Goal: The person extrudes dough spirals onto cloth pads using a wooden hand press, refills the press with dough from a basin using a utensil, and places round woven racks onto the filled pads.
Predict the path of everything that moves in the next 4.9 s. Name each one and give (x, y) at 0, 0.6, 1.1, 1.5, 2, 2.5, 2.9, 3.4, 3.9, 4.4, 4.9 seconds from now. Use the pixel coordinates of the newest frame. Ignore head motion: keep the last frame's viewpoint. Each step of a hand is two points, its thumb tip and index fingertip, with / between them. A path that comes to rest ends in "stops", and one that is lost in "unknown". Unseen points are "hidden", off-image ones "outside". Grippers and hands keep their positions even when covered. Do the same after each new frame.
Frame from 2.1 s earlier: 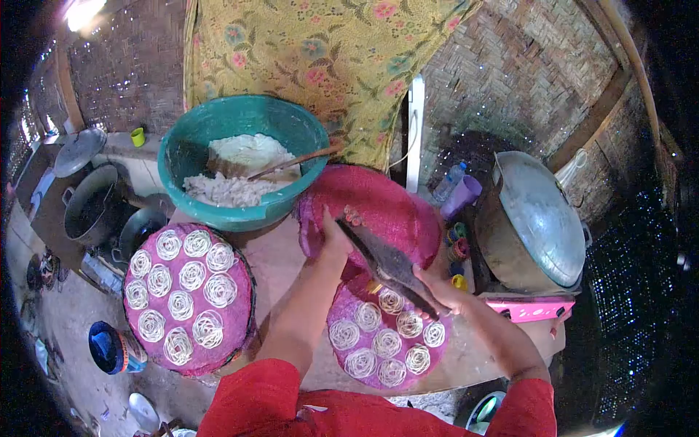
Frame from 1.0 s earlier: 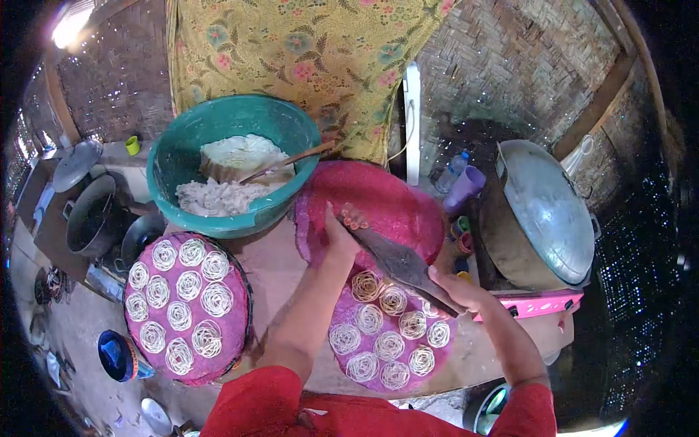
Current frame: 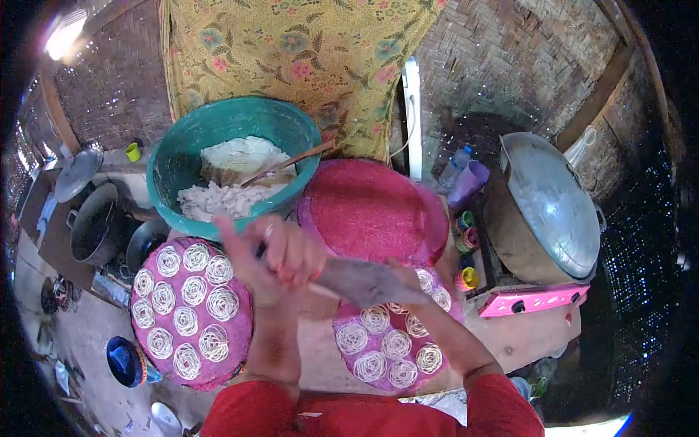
wooden press plunger half: (360, 281) (293, 352) (295, 350) (298, 352) (300, 349) (297, 348) (294, 348) (296, 350) (308, 356) (309, 381) (301, 384)
round red woven mat: (369, 213) (369, 213) (369, 213) (369, 213) (369, 213) (369, 213) (369, 213) (369, 213) (375, 206) (443, 253) (422, 350)
left hand: (211, 216)/(265, 267) (231, 345)/(277, 370) (242, 352)/(274, 372) (241, 353)/(274, 372) (239, 349)/(273, 370) (241, 350)/(273, 369) (230, 345)/(269, 366) (231, 344)/(270, 362) (244, 346)/(276, 359) (255, 352)/(280, 366) (236, 330)/(266, 353)
right hand: (376, 281)/(377, 276) (383, 270)/(382, 268) (385, 274)/(384, 271) (382, 265)/(384, 262) (380, 275)/(384, 275) (386, 291)/(376, 284) (384, 289)/(375, 283) (385, 266)/(384, 260) (365, 232)/(366, 227) (444, 245)/(432, 230) (439, 382)/(432, 372)

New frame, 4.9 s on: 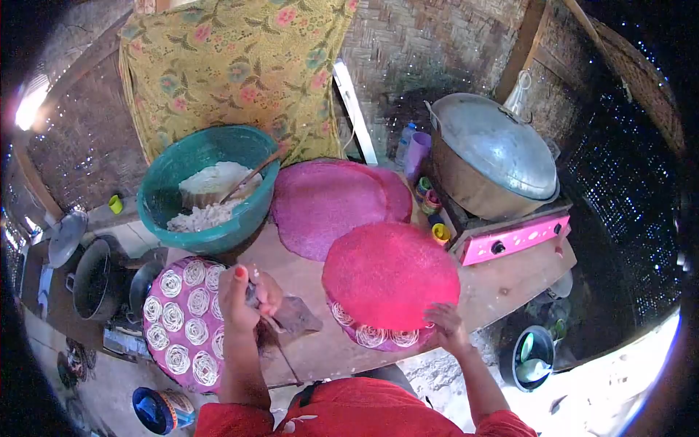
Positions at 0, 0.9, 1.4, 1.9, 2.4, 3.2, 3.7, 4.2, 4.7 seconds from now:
wooden press plunger half: (291, 315) (301, 307) (314, 305) (321, 306) (325, 311) (362, 278) (365, 268) (371, 278) (373, 271)
wooden press half with brass barrel: hidden (278, 321) (289, 314) (300, 314) (303, 320) (357, 299) (363, 292) (368, 298) (369, 291)
round red woven mat: (390, 274) (396, 290) (400, 286) (394, 288) (391, 292) (392, 299) stops
left hand: (231, 268)/(259, 296) (214, 256)/(240, 278) (232, 241)/(256, 269) (253, 239)/(273, 263) (254, 256)/(285, 278) (274, 248)/(299, 252) (270, 243)/(296, 247) (283, 245)/(306, 254) (286, 235)/(303, 249)
right hand: (438, 327)/(427, 319) (423, 348)/(420, 339) (431, 333)/(428, 328) (435, 337)/(429, 333) (432, 348)/(427, 341) (395, 272)/(398, 306) (400, 263)/(418, 293) (407, 278)/(422, 303) (413, 259)/(382, 290)

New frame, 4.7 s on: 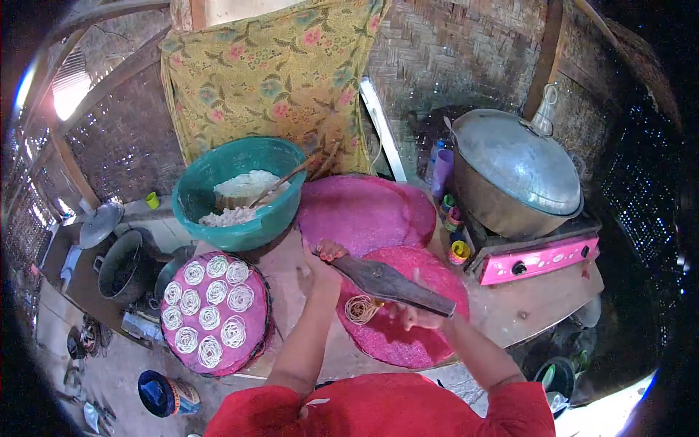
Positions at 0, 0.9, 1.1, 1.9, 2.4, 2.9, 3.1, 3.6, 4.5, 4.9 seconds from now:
wooden press plunger half: (382, 280) (345, 270) (333, 252) (446, 353) (421, 248) (112, 219) (102, 293) (93, 287) (214, 152) (181, 159)
wooden press half with brass barrel: (377, 299) (331, 278) (313, 270) (344, 337) (287, 302) (55, 270) (64, 310) (57, 294) (205, 142) (218, 136)
wooden spatula: (284, 180) (284, 180) (284, 180) (284, 180) (284, 180) (284, 180) (271, 192) (259, 179) (269, 169) (263, 89)
left hand: (303, 238)/(317, 252) (240, 205)/(260, 230) (203, 202)/(243, 213) (380, 345)/(374, 346) (308, 312)/(299, 289) (70, 267)/(64, 251) (76, 312)/(73, 308) (68, 285)/(69, 287) (218, 142)/(207, 132) (232, 132)/(225, 116)
right hand: (420, 269)/(386, 297) (365, 271)/(354, 282) (389, 257)/(375, 260) (364, 372)/(320, 329) (406, 146)/(408, 124) (227, 160)/(227, 166) (269, 185)/(274, 177) (258, 166)/(263, 163) (258, 156)/(272, 154) (245, 87)/(255, 84)

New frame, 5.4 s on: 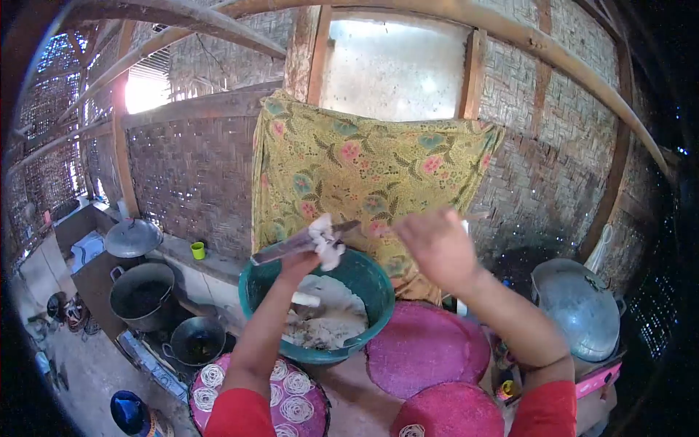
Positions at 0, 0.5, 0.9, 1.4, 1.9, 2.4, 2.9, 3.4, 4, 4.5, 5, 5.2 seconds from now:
wooden press plunger half: (300, 297) (309, 291) (307, 284) (305, 292) (303, 288) (289, 279) (366, 365) (496, 403) (523, 397) (454, 410) (439, 415) (437, 422)
wooden press half with brass barrel: (310, 240) (323, 251) (316, 236) (325, 246) (306, 237) (286, 227) (299, 264) (411, 426) (482, 425) (439, 425) (425, 426) (422, 436)
wooden spatula: (391, 229) (376, 235) (393, 218) (404, 220) (396, 229) (360, 290) (359, 296) stops
left hand: (322, 237)/(331, 232) (345, 245)/(339, 234) (338, 238)/(333, 228) (336, 247)/(333, 236) (323, 235)/(326, 227) (306, 231)/(295, 215) (313, 277)/(317, 281) outside/(435, 418) outside/(501, 415) (431, 365)/(404, 361) (417, 367)/(398, 367) (409, 377)/(390, 378)
right hand: (404, 242)/(400, 229) (360, 254)/(357, 244) (388, 235)/(382, 222) (395, 239)/(387, 219) (408, 249)/(399, 229) (371, 292)/(364, 280) (398, 345)/(341, 359) (489, 424)/(500, 393) outside (481, 433)/outside (462, 434)/outside outside

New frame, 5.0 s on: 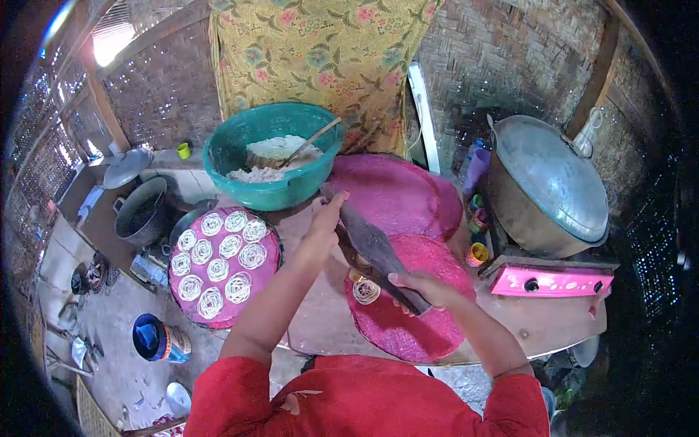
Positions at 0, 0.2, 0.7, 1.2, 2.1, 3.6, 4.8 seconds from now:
wooden press plunger half: (374, 249) (371, 258) (374, 266) (355, 257) (295, 271) stops
wooden press half with brass barrel: (358, 262) (355, 274) (357, 278) (345, 273) (283, 228) stops
left hand: (346, 189)/(335, 196) (340, 202)/(329, 209) (345, 204)/(347, 209) (320, 199)/(324, 203) (262, 227)/(204, 202) (259, 223)/(211, 204) (260, 224)/(215, 196)
right hand: (394, 274)/(394, 295) (397, 287)/(398, 308) (415, 267)/(376, 289) (393, 272)/(363, 287) (353, 307)/(357, 305) (380, 279)/(376, 269) (395, 287)/(389, 283)

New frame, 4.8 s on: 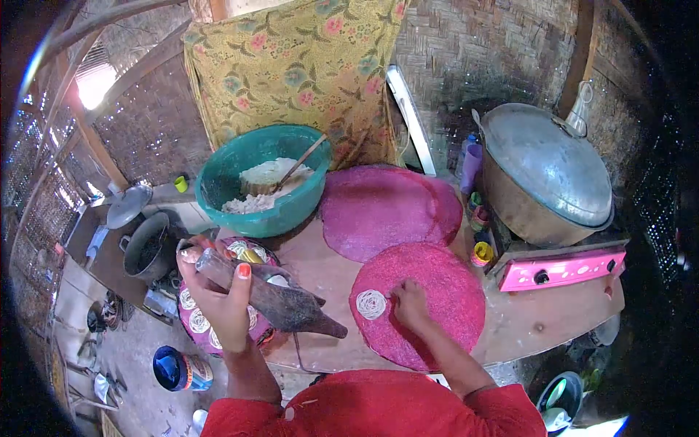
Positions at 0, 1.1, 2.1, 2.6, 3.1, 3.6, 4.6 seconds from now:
wooden press plunger half: (282, 305) (397, 255) (397, 242) (391, 242) (409, 238) (413, 235) (412, 225)
wooden press half with brass barrel: (264, 270) (377, 258) (383, 256) (377, 256) (394, 250) (394, 240) (395, 227)
left hand: (242, 265)/(198, 242) (372, 178)/(351, 167) (361, 189)/(363, 199) (354, 186)/(350, 196) (367, 182)/(377, 195) (385, 235)/(397, 252) (374, 243)/(352, 206)
right hand: (399, 299)/(393, 295) (405, 321)/(414, 281) (420, 274)/(425, 290) (413, 281)/(419, 292) (428, 283)/(435, 291) (431, 282)/(434, 287) (429, 283)/(433, 280)

